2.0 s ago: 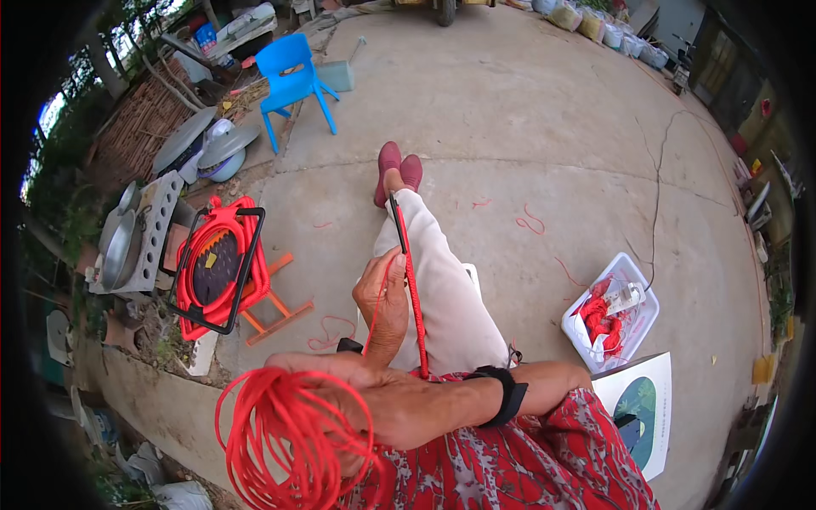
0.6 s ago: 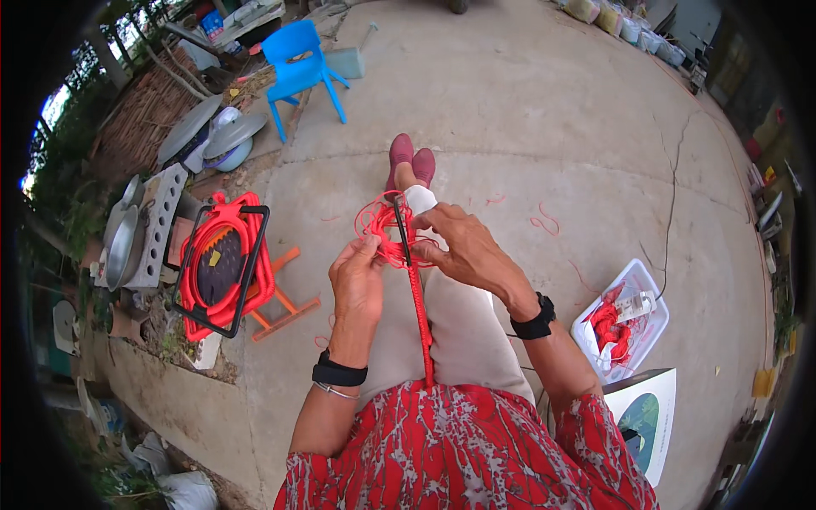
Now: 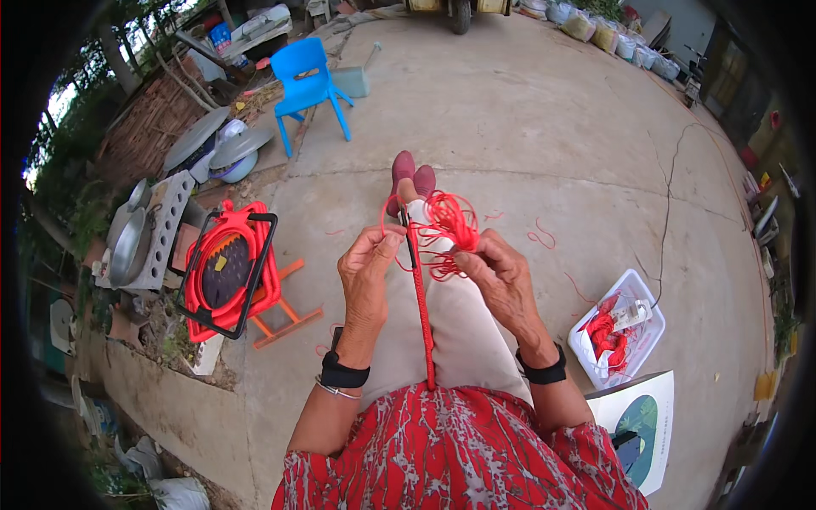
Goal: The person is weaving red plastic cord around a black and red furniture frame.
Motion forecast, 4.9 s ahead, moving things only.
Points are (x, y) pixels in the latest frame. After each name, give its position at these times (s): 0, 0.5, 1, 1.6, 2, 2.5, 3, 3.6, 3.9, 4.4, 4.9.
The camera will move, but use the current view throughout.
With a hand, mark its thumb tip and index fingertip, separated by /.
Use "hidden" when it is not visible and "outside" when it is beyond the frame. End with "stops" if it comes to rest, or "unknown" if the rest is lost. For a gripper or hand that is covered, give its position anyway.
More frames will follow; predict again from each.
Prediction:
bundle of red plastic cord: (453, 232) (606, 279) (538, 330) (593, 345) (638, 298) (649, 234) (363, 245) (327, 273) (344, 256) (388, 244) (409, 250)
left hand: (393, 235)/(397, 233) (417, 252)/(413, 241) (431, 277)/(417, 249) (435, 277)/(426, 262) (428, 273)/(433, 262) (409, 264)/(423, 260) (381, 247)/(397, 244) (308, 259)/(335, 262) (366, 273)/(367, 262) (412, 247)/(418, 244) (410, 263)/(411, 250)
right hand: (458, 258)/(457, 255) (628, 288)/(597, 312) (568, 339)/(553, 354) (635, 365)/(601, 354) (668, 310)/(654, 308) (670, 248)/(653, 251) (393, 255)/(406, 247) (439, 299)/(429, 285) (468, 234)/(459, 236) (427, 261)/(420, 232) (444, 254)/(440, 242)

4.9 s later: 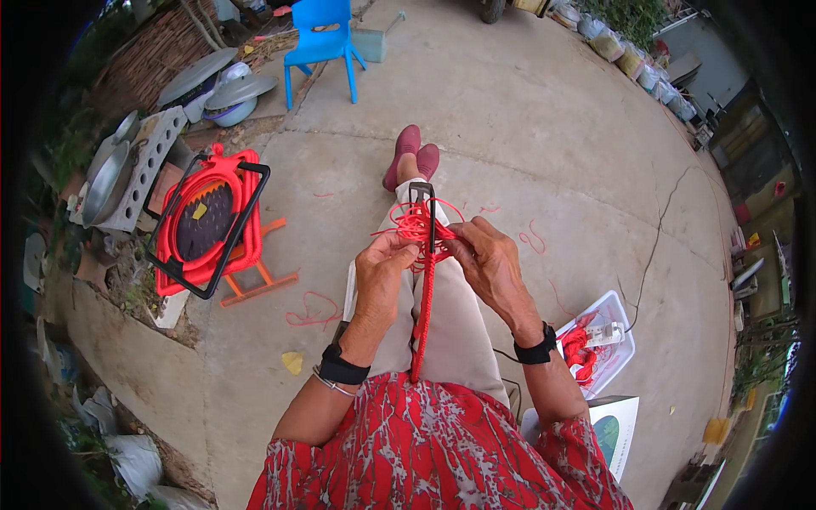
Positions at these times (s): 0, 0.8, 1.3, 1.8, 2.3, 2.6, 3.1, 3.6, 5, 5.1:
bundle of red plastic cord: (418, 232) (288, 425) (311, 283) (555, 159) (430, 215) (424, 223) (411, 243) (550, 237) (420, 213) (412, 221)
black and red furniture frame: (426, 283) (431, 278) (426, 239) (426, 280) (421, 283) (418, 284) (425, 289) (423, 287) stops
left hand: (417, 246)/(419, 233) (443, 267)/(436, 241) (433, 263)/(424, 246) (432, 239)/(434, 238) (394, 221)/(402, 221) (403, 226)/(407, 214) (396, 220)/(393, 217) (394, 227)/(405, 232) (411, 239)/(416, 231) (413, 235)/(419, 229)
right hand: (455, 244)/(453, 230) (314, 419)/(307, 412) (347, 335)/(312, 319) (567, 151)/(546, 150) (426, 221)/(423, 224) (420, 231)/(417, 231) (422, 234)/(410, 215) (541, 231)/(524, 215) (438, 232)/(440, 229) (422, 240)/(425, 231)

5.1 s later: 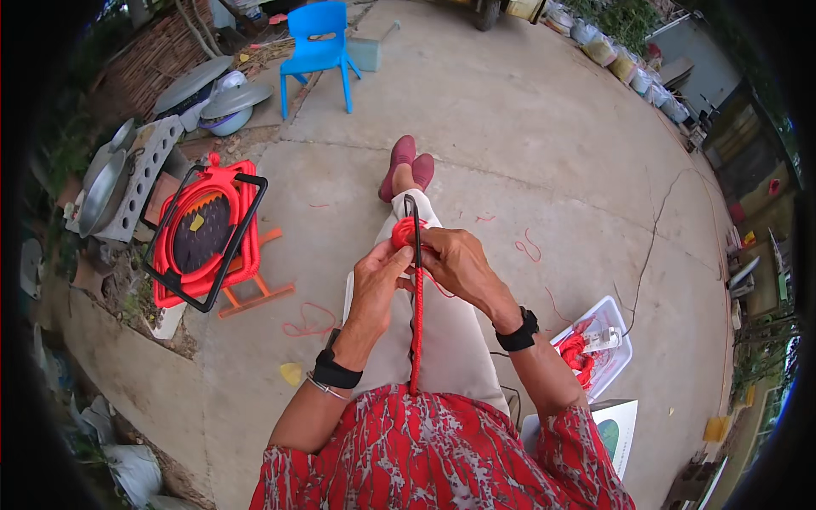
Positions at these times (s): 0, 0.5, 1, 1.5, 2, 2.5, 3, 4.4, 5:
bundle of red plastic cord: (408, 233) (392, 244) (400, 240) (396, 237) (386, 240) (363, 231) (393, 233) (324, 270) (402, 238)
left hand: (408, 248)/(414, 241) (398, 241)/(397, 237) (405, 239)/(408, 236) (404, 237)/(402, 230) (395, 239)/(390, 231) (351, 226)/(358, 224) (412, 232)/(418, 228) (315, 278)/(342, 284) (418, 236)/(418, 228)
right hand: (418, 252)/(421, 243) (454, 262)/(449, 274) (435, 271)/(425, 264) (461, 245)/(451, 226) (435, 251)/(434, 229) (472, 266)/(462, 262) (429, 247)/(427, 222) (441, 330)/(434, 317) (436, 254)/(431, 241)

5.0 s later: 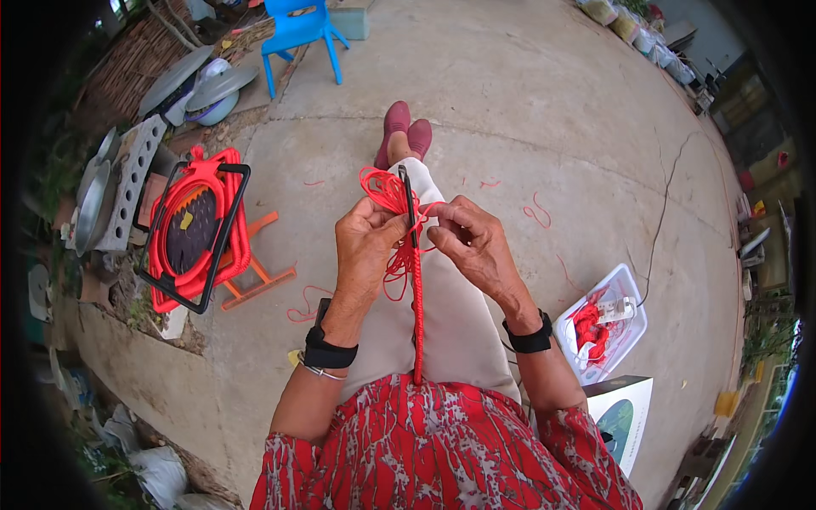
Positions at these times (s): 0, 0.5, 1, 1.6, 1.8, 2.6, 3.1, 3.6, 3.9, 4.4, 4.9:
bundle of red plastic cord: (395, 217) (420, 236) (355, 298) (315, 384) (307, 396) (491, 190) (404, 215) (393, 241) (385, 249) (480, 303) (533, 308)
black and red furniture frame: (417, 275) (422, 280) (421, 289) (419, 277) (421, 281) (422, 285) (417, 279) (419, 287) (419, 293) (416, 288) (422, 283)
left hand: (413, 213)/(413, 204) (406, 236)/(412, 234) (422, 261)/(416, 237) (425, 256)/(414, 233) (427, 262)/(418, 247) (392, 229)/(405, 230) (381, 213)/(383, 199) (375, 226)/(385, 229) (375, 227)/(386, 230) (394, 244)/(395, 228) (442, 247)/(424, 212)
right hand: (435, 232)/(428, 218) (446, 250)/(441, 232) (402, 312)/(390, 284) (351, 384)/(344, 369) (344, 399)/(337, 380) (493, 183)/(486, 182) (411, 228)/(411, 219) (414, 249)/(412, 235) (405, 246)/(398, 230) (490, 305)/(495, 270) (543, 323)/(515, 336)

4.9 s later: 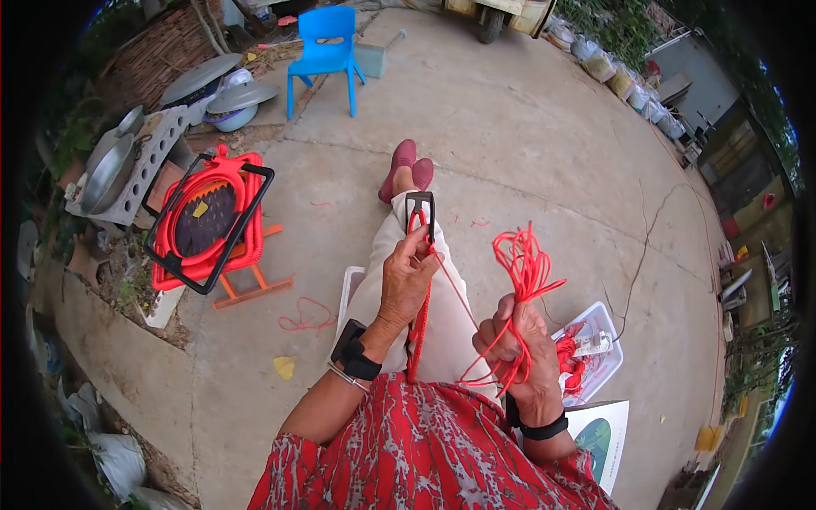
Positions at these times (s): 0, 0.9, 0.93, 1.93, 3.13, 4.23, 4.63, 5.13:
bundle of red plastic cord: (520, 293) (498, 230) (502, 225) (411, 185) (409, 194) (423, 228) (424, 241) (457, 221)
left hand: (443, 258)/(429, 229) (435, 254)/(430, 241) (433, 251)/(429, 240) (400, 234)/(395, 232) (397, 203)/(401, 193) (417, 225)/(423, 222) (418, 229)/(425, 226) (436, 260)/(436, 248)
right hand: (528, 306)/(506, 316) (507, 263)/(482, 247) (508, 250)/(484, 236) (430, 183)/(424, 170) (435, 252)/(433, 243) (451, 241)/(444, 228) (449, 247)/(446, 230) (466, 245)/(460, 224)

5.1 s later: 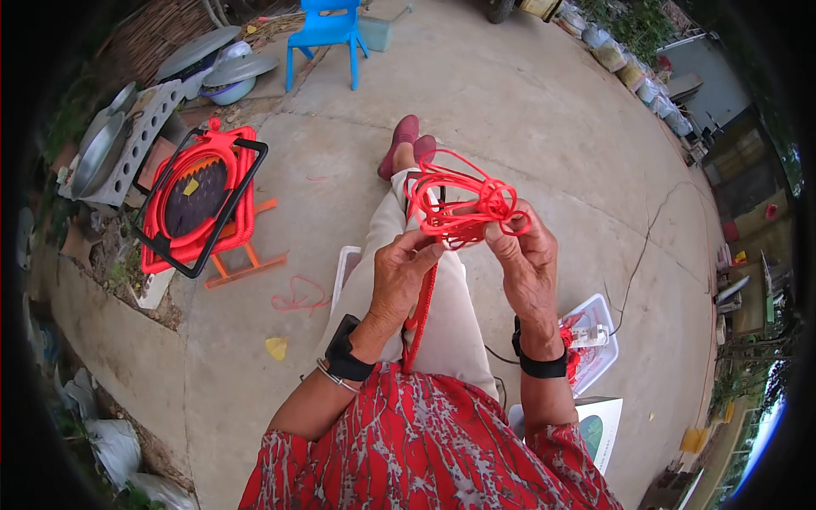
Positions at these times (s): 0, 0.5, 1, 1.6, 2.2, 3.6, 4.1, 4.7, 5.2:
bundle of red plastic cord: (465, 210) (313, 355) (344, 357) (317, 367) (648, 175) (430, 203) (423, 222) (432, 217) (640, 281)
black and red furniture frame: (425, 280) (430, 270) (430, 270) (439, 270) (421, 276) (428, 267) (423, 272) (423, 278) (424, 271)
left hand: (439, 248)/(438, 234) (439, 252)/(437, 232) (439, 255)/(432, 235) (447, 248)/(444, 251) (413, 231)/(417, 244) (383, 201)/(395, 210) (404, 219)/(405, 233) (391, 189)/(399, 197) (404, 207)/(436, 220)
right hand: (475, 238)/(468, 213) (356, 348)/(346, 328) (384, 361)/(371, 347) (357, 368)/(343, 350) (665, 178)/(657, 169) (444, 218)/(443, 212) (433, 229)/(431, 215) (451, 230)/(456, 218) (630, 302)/(616, 298)

